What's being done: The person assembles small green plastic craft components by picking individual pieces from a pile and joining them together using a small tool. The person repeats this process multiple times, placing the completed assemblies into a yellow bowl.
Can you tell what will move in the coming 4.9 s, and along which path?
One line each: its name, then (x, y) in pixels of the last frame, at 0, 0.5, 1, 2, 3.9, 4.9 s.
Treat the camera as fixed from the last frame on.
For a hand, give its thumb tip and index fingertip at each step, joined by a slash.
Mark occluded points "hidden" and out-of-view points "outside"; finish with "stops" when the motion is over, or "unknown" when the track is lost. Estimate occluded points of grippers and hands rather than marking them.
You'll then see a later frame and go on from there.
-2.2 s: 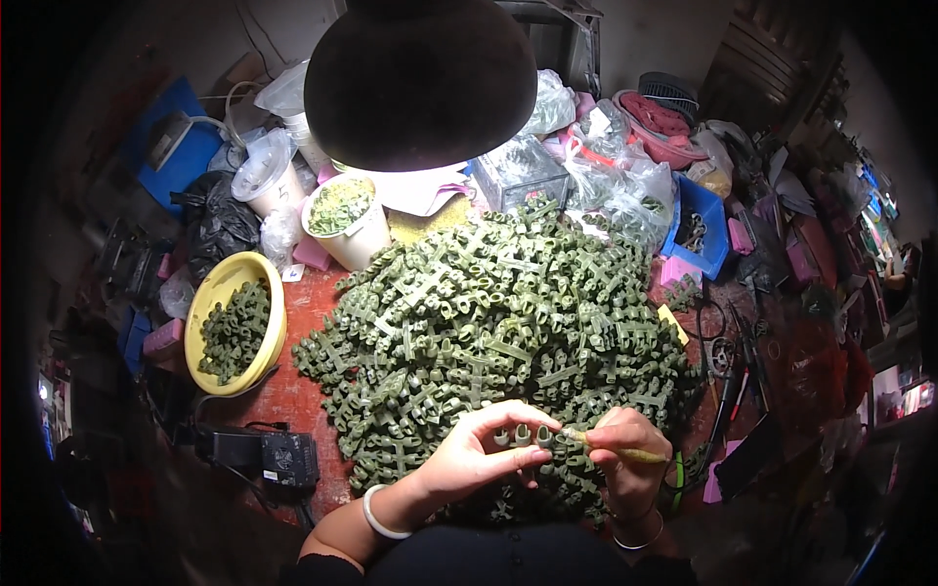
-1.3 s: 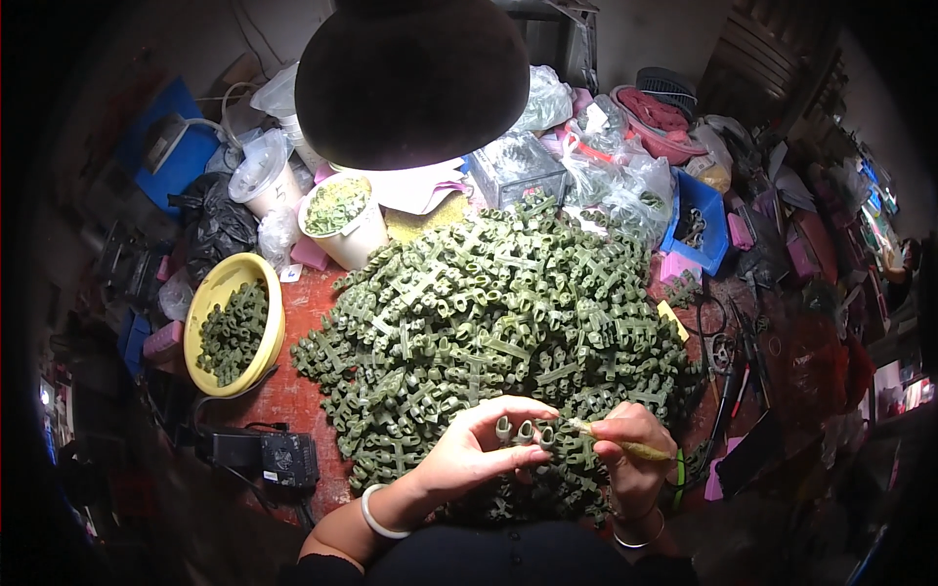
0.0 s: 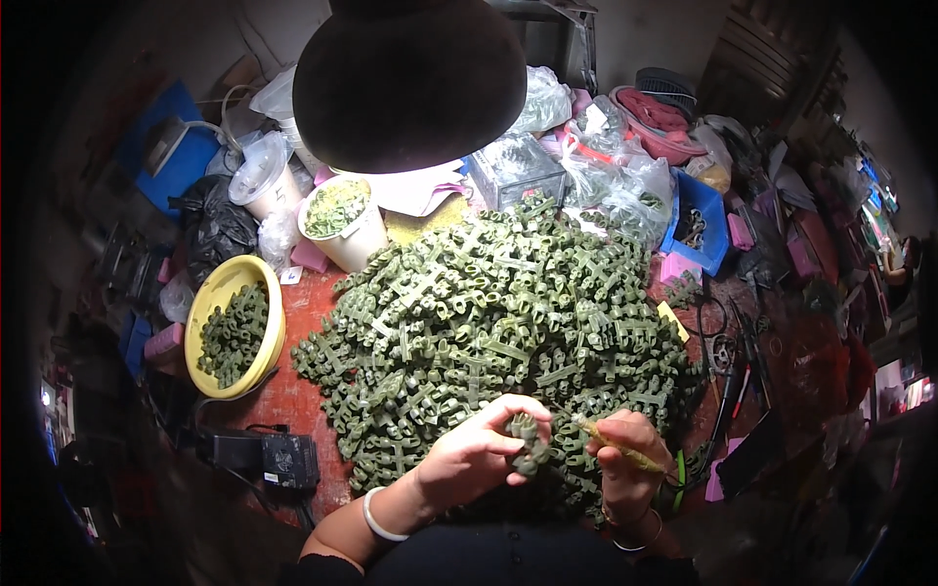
yellow-handled craft knife: (621, 447) (584, 469) (586, 471) (612, 446) (619, 443) (641, 439)
green plastic branched piece: (529, 444) (503, 443) (516, 448) (523, 436) (535, 438) (534, 408)
left hand: (521, 437)/(543, 408) (495, 436)/(528, 423) (511, 439)/(538, 417) (519, 444)/(538, 417) (526, 442)/(544, 407) (533, 451)/(538, 383)
right hand: (596, 449)/(600, 423) (552, 467)/(562, 444) (561, 465)/(568, 441) (576, 449)/(583, 430) (589, 444)/(584, 441) (631, 442)/(615, 433)

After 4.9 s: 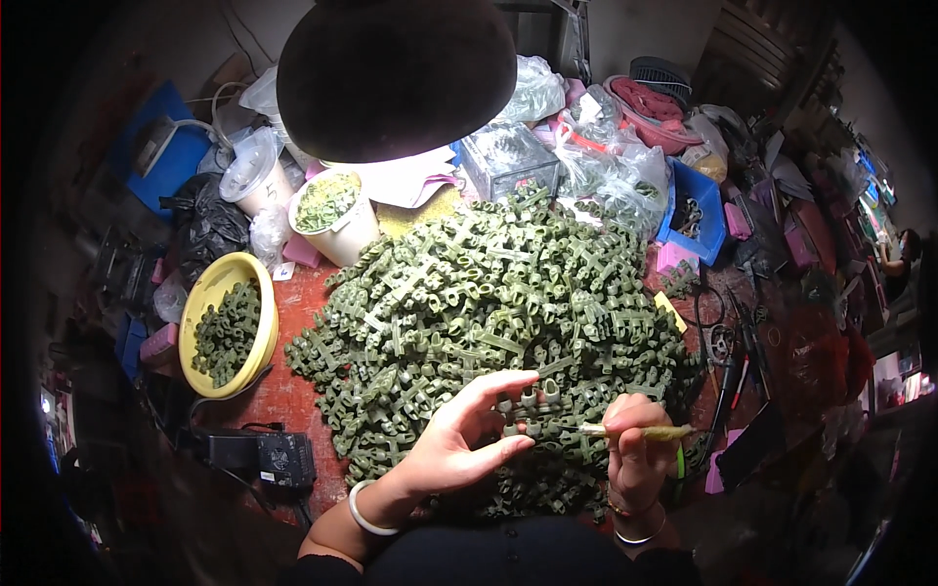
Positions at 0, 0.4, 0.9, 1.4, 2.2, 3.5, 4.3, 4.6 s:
yellow-handled craft knife: (639, 432) (615, 433) (599, 428) (587, 434) (604, 467) (592, 474) stops
green plastic branched piece: (529, 401) (526, 412) (544, 426) (545, 447) (544, 434) (531, 431) (527, 421) (524, 418)
left hand: (528, 446)/(533, 376) (517, 428)/(511, 388) (517, 424)/(517, 408) (531, 465)/(525, 440) (539, 460)/(548, 398) (525, 444)/(541, 384) (519, 432)/(532, 373) (522, 442)/(523, 374)
right hand: (629, 435)/(612, 427) (586, 437)/(595, 411) (564, 429)/(575, 409) (561, 433)/(561, 415) (572, 455)/(576, 436) (555, 464)/(559, 446) (571, 464)/(575, 442) (556, 462)/(563, 445)

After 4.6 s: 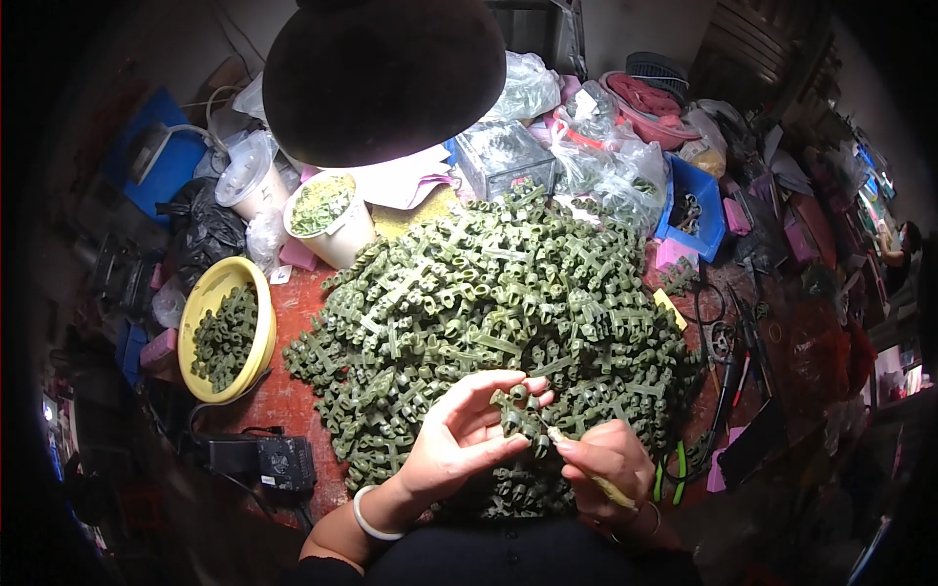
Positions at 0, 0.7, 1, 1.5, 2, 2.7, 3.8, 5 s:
green plastic branched piece: (522, 419) (522, 420) (519, 418) (505, 404) (504, 404) (501, 400) (510, 431) (508, 447)
left hand: (520, 443)/(521, 375) (517, 442)/(519, 375) (507, 435)/(517, 369) (492, 412)/(504, 359) (487, 410)/(507, 360) (477, 402)/(507, 359) (491, 384)/(553, 403) (521, 418)/(554, 421)

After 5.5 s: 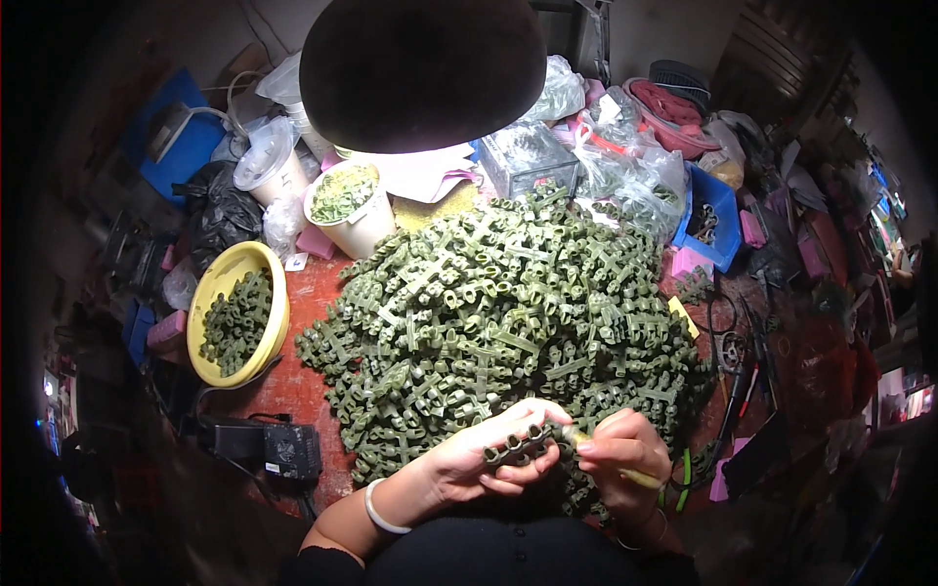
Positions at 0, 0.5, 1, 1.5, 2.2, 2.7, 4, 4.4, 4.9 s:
yellow-handled craft knife: (616, 463) (611, 473) (637, 460) (559, 411) (641, 417) (628, 450) (634, 464) (646, 450) (630, 462)
green plastic branched piece: (520, 444) (520, 443) (513, 445) (473, 456) hidden hidden hidden hidden hidden
green plastic branched piece: hidden hidden hidden hidden (507, 419) (520, 427) (540, 450) stops
left hand: (530, 414)/(562, 419) (532, 412)/(562, 423) (528, 408)/(548, 432) (500, 416)/(495, 429) (534, 440)/(537, 385) (541, 444)/(549, 413) (540, 465)/(569, 441) (549, 460)/(557, 435) (548, 463)/(560, 444)
right hand: (571, 465)/(580, 450) (566, 472)/(576, 455) (597, 448)/(604, 435) (557, 413)/(548, 391) (616, 399)/(625, 392) (635, 460)/(598, 411) (589, 474)/(597, 454) (604, 454)/(607, 434) (585, 469)/(593, 446)

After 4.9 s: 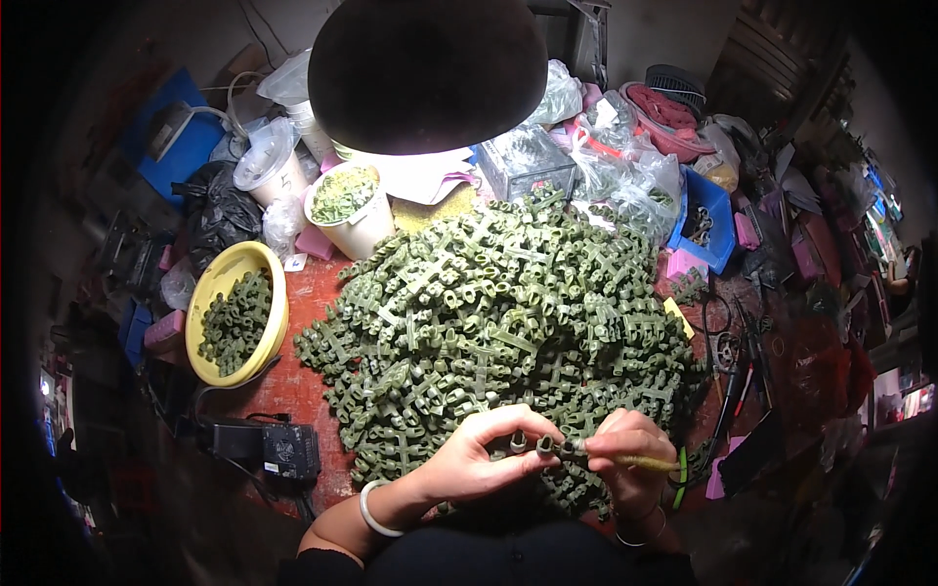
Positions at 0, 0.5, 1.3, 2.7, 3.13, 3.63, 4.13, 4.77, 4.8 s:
yellow-handled craft knife: (627, 459) (603, 476) (603, 481) (604, 453) (620, 460) (591, 490) (629, 432) stops
green plastic branched piece: (539, 445) (536, 453) (534, 461) (550, 439) (548, 452) (538, 456) (542, 464) (544, 472) (543, 472)
left hand: (546, 461)/(558, 442) (546, 466)/(554, 445) (538, 468)/(546, 445) (519, 410)/(545, 428) (530, 426)/(549, 443) (532, 429)/(543, 443) (528, 435)/(543, 457) stops
right hand: (582, 466)/(590, 443) (560, 482)/(566, 455) (556, 483)/(564, 461) (569, 453)/(585, 430) (579, 456)/(588, 431) (558, 477)/(564, 462) (614, 438)/(592, 439) stops

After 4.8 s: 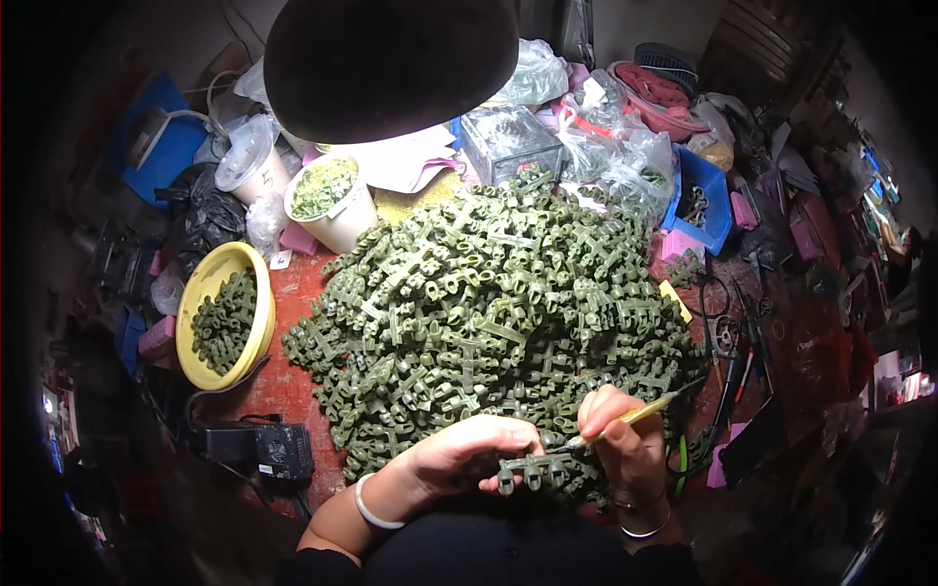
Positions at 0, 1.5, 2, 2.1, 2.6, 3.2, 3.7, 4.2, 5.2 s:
yellow-handled craft knife: (624, 419) (604, 432) (617, 469) (599, 469) (584, 482) (611, 470) (625, 461) (619, 452) (594, 428)
green plastic branched piece: (536, 467) (546, 438) (532, 421) (528, 419) (528, 417) (538, 428) (529, 415) (535, 426) (485, 452)
left hand: (520, 437)/(534, 458) (535, 453)/(557, 411) (525, 432)/(540, 376) (526, 434)/(537, 373) (537, 452)/(540, 373) (542, 457)/(547, 386) (523, 431)/(531, 367) (528, 434)/(544, 379) (515, 432)/(513, 435)
right hand: (610, 429)/(586, 434) (570, 429)/(574, 407) (565, 458)/(574, 440) (554, 458)/(562, 446) (542, 466)/(551, 449) (567, 464)/(585, 442) (583, 460)/(599, 436) (577, 461)/(586, 433) (575, 426)/(578, 411)

